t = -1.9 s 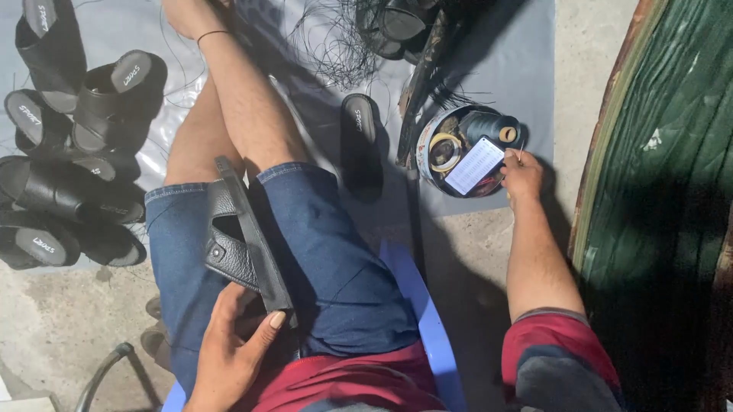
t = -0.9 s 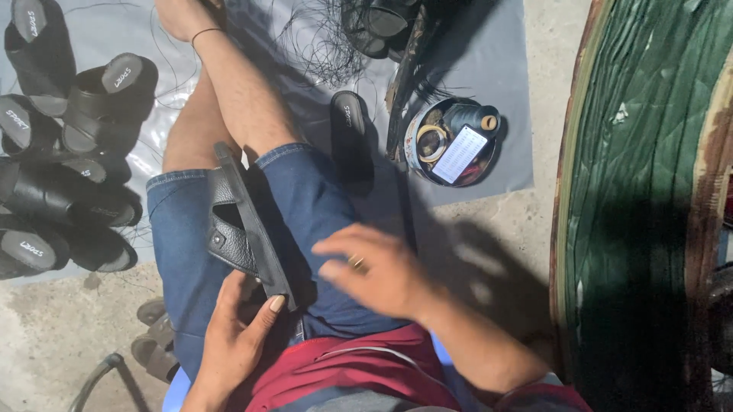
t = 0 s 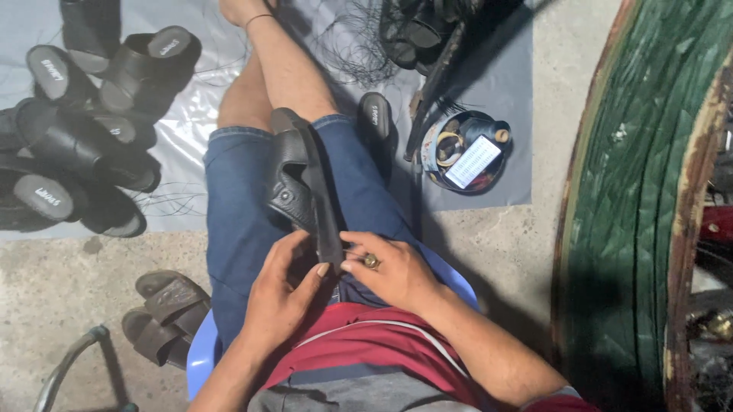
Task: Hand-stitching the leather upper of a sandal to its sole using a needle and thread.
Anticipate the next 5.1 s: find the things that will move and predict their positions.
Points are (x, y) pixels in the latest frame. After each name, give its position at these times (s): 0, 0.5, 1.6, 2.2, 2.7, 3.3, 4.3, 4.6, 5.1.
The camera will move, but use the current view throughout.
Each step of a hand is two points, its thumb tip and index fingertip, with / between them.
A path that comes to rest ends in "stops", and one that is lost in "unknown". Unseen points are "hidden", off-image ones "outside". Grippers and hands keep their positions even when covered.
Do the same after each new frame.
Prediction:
brass-tipped stitching awl: (369, 261) (379, 257) (340, 295) (369, 231) (350, 231) hidden hidden hidden (341, 266)
left hand: (322, 268)/(309, 236) (312, 285)/(305, 245) (319, 274)/(318, 274) outside (330, 292)/(316, 263) (330, 278)/(327, 273) (332, 277)/(332, 270) (333, 274)/(335, 270) (327, 278)/(329, 275)
right hand: (348, 265)/(343, 235) (350, 271)/(343, 240) (309, 309)/(308, 305) (339, 240)/(345, 208) (318, 251)/(336, 184) (359, 273)/(333, 260) (365, 270)/(347, 260) (361, 263)/(346, 261) (354, 273)/(343, 262)

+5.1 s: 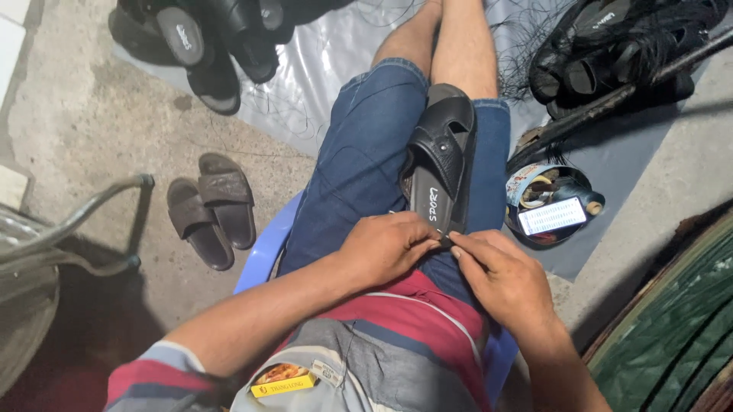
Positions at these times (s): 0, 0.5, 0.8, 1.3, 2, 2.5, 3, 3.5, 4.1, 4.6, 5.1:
brass-tipped stitching awl: (448, 239) (452, 238) (454, 238) (497, 252) (483, 251) (454, 248) (687, 293) (522, 253) (483, 251) (484, 261) (485, 245)
black stitching thread: (355, 172) (364, 176) (363, 178) (357, 172) (372, 179) (402, 225) hidden hidden hidden hidden hidden
left hand: (435, 242)/(433, 241) (457, 252)/(461, 249) (438, 241)/(454, 218) (427, 224)/(453, 218) (407, 253)/(429, 195) (422, 248)/(428, 192) (411, 230)/(419, 204) (429, 254)/(439, 211) (428, 250)/(435, 214) (421, 240)/(428, 219) (402, 254)/(408, 264)
right hand: (458, 252)/(451, 236) (465, 255)/(453, 240) (463, 254)/(451, 236) (469, 255)/(472, 231) (460, 244)/(453, 252) (437, 242)/(434, 234) (726, 285)/(717, 287) (491, 245)/(492, 233) (462, 248)/(465, 225) (459, 251)/(459, 248) (464, 238)/(463, 235)

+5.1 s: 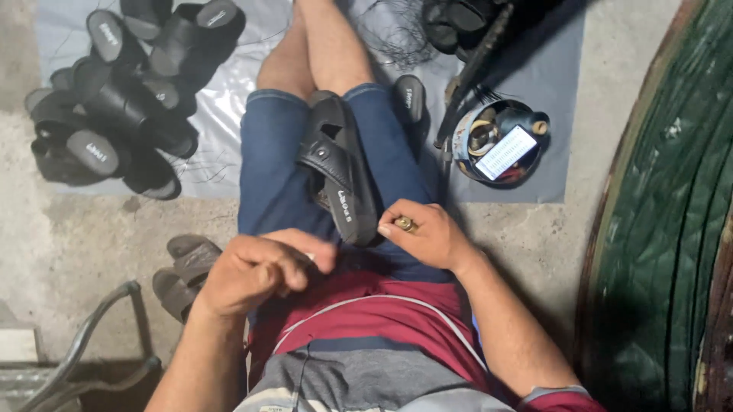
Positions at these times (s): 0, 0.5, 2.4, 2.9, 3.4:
black leather sandal: (338, 167) (348, 162) stops
brass-tipped stitching awl: (404, 224) (412, 223) (372, 201) (369, 221) (366, 210)
black stitching thread: hidden hidden (280, 213) (306, 205) (305, 203)
left hand: (286, 279)/(308, 282) (360, 251)/(349, 215) (165, 189)/(149, 176) unknown
right hand: (383, 226)/(381, 224) (388, 224)/(388, 224) (354, 203)/(345, 171) (345, 227)/(343, 219) (360, 210)/(343, 200)

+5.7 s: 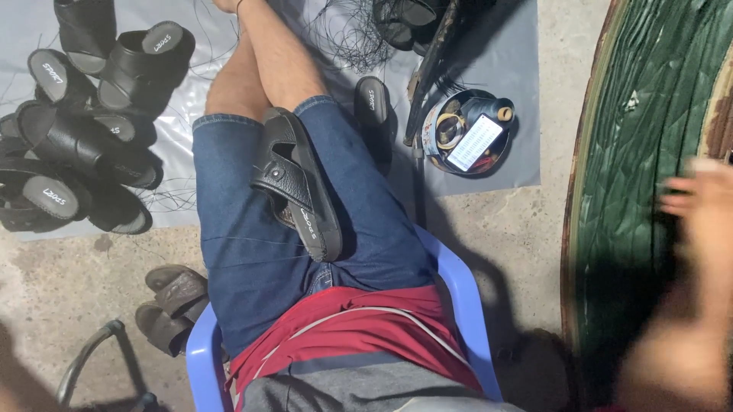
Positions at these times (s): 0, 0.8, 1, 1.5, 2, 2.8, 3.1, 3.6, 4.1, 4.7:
black leather sandal: (297, 183) (297, 183) (295, 175) (292, 171) (291, 171) (288, 169) (284, 171) (276, 185) stops
brass-tipped stitching awl: hidden (318, 249) (355, 191) (327, 225) (329, 215) (309, 254) (340, 232) hidden hidden hidden
black stitching thread: (258, 243) (239, 233) hidden hidden hidden (284, 243) hidden hidden hidden hidden
left hand: (17, 277)/(29, 278) (322, 270)/(320, 252) (319, 256)/(301, 220) (327, 269)/(309, 233) (281, 259)/(277, 224) (261, 266)/(259, 199) (297, 257)/(297, 225) (317, 265)/(308, 249) (313, 265)/(310, 260) (313, 264)/(310, 261)
right hand: (676, 168)/(661, 156) (321, 245)/(305, 231) (342, 194)/(335, 179) (310, 235)/(321, 209) (303, 235)/(318, 206) (298, 259)/(293, 244) (321, 236)/(310, 212) (350, 251)/(328, 242) (347, 259)/(330, 253) (354, 259)/(334, 248)

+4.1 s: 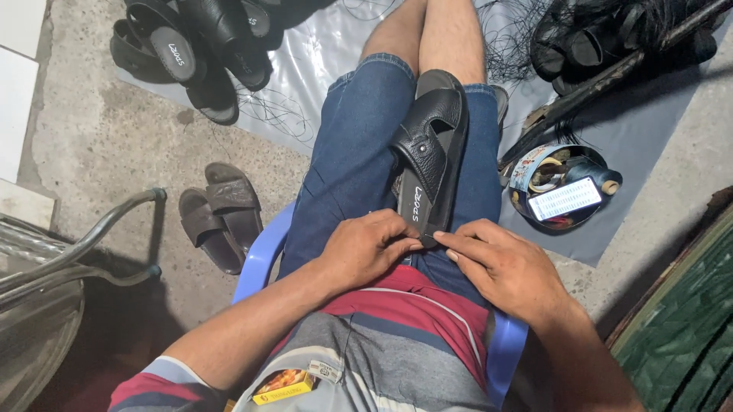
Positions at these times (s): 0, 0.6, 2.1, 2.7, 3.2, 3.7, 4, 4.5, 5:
brass-tipped stitching awl: hidden hidden hidden hidden hidden (454, 259) (447, 264) (698, 294) (501, 257)
left hand: (417, 244)/(414, 238) (417, 243)/(413, 239) (418, 245)/(416, 241) (417, 229)/(420, 222) (411, 231)/(439, 220) (410, 243)/(437, 218) (391, 255)/(410, 205) (391, 217)/(399, 213) (393, 236)/(397, 233)
right hand: (454, 255)/(436, 240) (457, 258)/(439, 238) (447, 250)/(432, 236) (445, 251)/(431, 236) (499, 271)/(472, 241) (429, 253)/(436, 254) (423, 252)/(416, 250) outside (478, 249)/(481, 218)

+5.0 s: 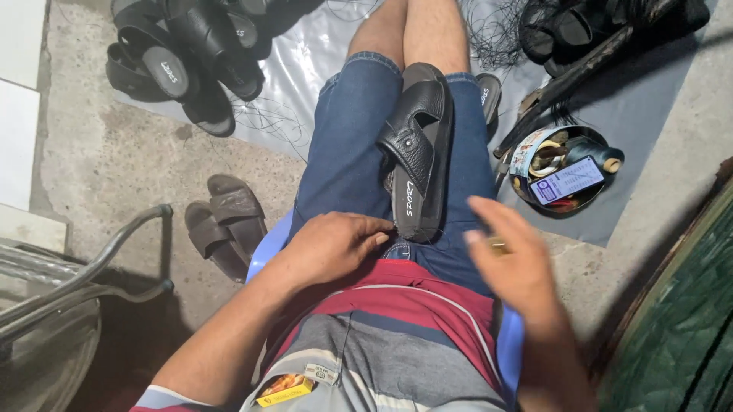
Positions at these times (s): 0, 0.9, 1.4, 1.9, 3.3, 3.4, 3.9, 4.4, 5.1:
brass-tipped stitching awl: (497, 245) (474, 236) (462, 247) (428, 226) hidden hidden hidden hidden (429, 225)
left hand: (387, 233)/(392, 230) (406, 228)/(408, 211) (411, 248)/(415, 237) (331, 193)/(331, 173) (412, 236)/(409, 229) (412, 235)/(409, 228) (417, 236)/(414, 231) (415, 235)/(416, 230) (415, 220)/(423, 213)
right hand: (474, 239)/(474, 208) (447, 235)/(442, 226) (442, 249)/(433, 234) (449, 243)/(430, 227) (454, 237)/(429, 226) (454, 238)/(428, 226) (451, 240)/(430, 226) (444, 233)/(430, 222) (439, 240)/(424, 224)

